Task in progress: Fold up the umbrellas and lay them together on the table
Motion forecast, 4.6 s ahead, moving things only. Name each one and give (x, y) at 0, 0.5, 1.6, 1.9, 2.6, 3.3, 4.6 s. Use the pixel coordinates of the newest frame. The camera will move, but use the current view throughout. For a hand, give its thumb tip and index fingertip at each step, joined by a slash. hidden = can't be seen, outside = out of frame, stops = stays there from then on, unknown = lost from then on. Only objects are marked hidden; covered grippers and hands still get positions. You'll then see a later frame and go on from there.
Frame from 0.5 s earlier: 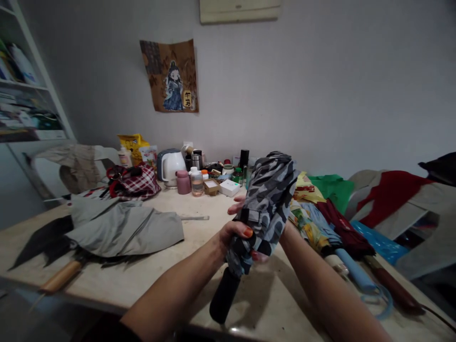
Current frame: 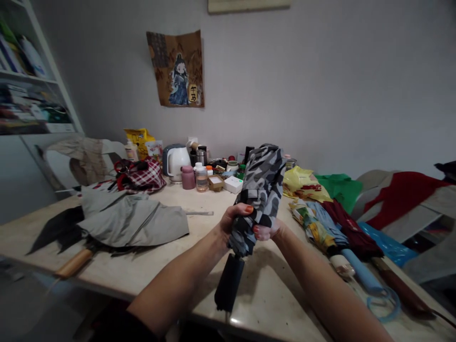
grey camouflage folding umbrella: (253, 211) (243, 205) (246, 201) (237, 198) (260, 204) (264, 206) (260, 211)
left hand: (252, 211)/(256, 214) (246, 194)/(247, 197) (253, 207)/(250, 205) (246, 199)/(242, 203) (266, 224)/(262, 207) (269, 228)/(263, 195) (266, 227)/(266, 208)

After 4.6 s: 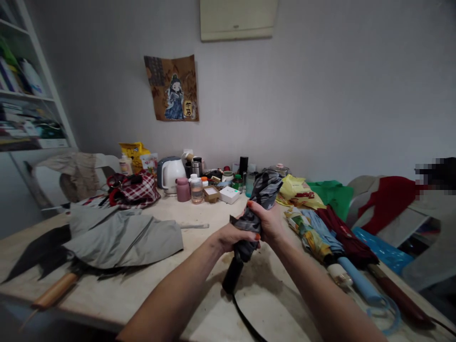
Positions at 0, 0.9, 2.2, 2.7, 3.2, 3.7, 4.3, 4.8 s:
grey camouflage folding umbrella: (254, 222) (254, 219) (244, 217) (232, 210) (228, 210) (226, 208) (231, 207) (232, 209)
left hand: (259, 238)/(260, 219) (259, 235)/(256, 222) (250, 232)/(251, 222) (242, 219)/(240, 213) unknown

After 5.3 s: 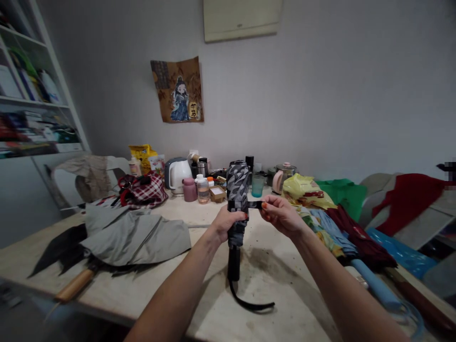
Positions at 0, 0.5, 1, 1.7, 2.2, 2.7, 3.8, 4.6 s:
grey camouflage folding umbrella: (237, 210) (240, 211) (248, 217) (238, 207) (242, 211) (242, 210) (239, 212) (240, 216)
left hand: (248, 218)/(244, 214) (249, 218)/(244, 214) (257, 227)/(255, 212) (239, 216)/(239, 211) (248, 222)/(247, 214) (249, 224)/(245, 210) (247, 225)/(239, 211) (251, 218)/(243, 209)
right hand: (261, 205)/(264, 208) (260, 203)/(263, 208) (261, 201)/(262, 205) (272, 197)/(273, 201) (261, 203)/(263, 208) (251, 209)/(256, 212) (245, 213)/(250, 218) (244, 212)/(243, 211)

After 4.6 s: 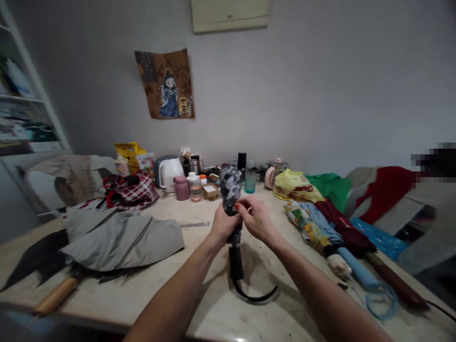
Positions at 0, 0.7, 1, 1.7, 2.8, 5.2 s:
grey camouflage folding umbrella: (232, 213) (313, 212) (325, 219) (428, 281) stops
light grey umbrella with black lining and wooden handle: (111, 242) (111, 242) (111, 242) (114, 243) (281, 204) (277, 145)
left hand: (244, 214)/(236, 206) (247, 220)/(246, 215) (250, 225)/(250, 218) (76, 284)/(68, 287) (232, 193)/(243, 195) (277, 223)/(263, 215)
right hand: (236, 208)/(236, 208) (308, 217)/(305, 204) (324, 221)/(322, 215) (243, 239)/(238, 226) (295, 184)/(294, 182) unknown

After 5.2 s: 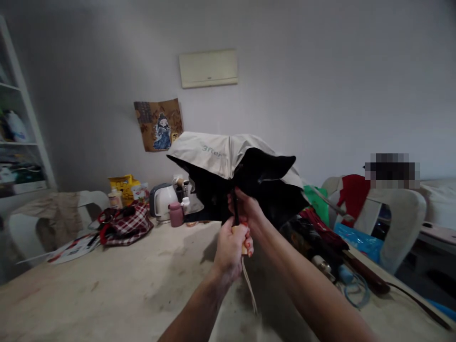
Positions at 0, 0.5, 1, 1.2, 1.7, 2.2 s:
light grey umbrella with black lining and wooden handle: (237, 178) (240, 144) (236, 110) (230, 120) (217, 157) (223, 165)
left hand: (252, 226)/(244, 224) (254, 236)/(248, 233) (254, 233)/(248, 229) (243, 220)/(235, 210) (253, 224)/(247, 225) (218, 167)/(227, 171)

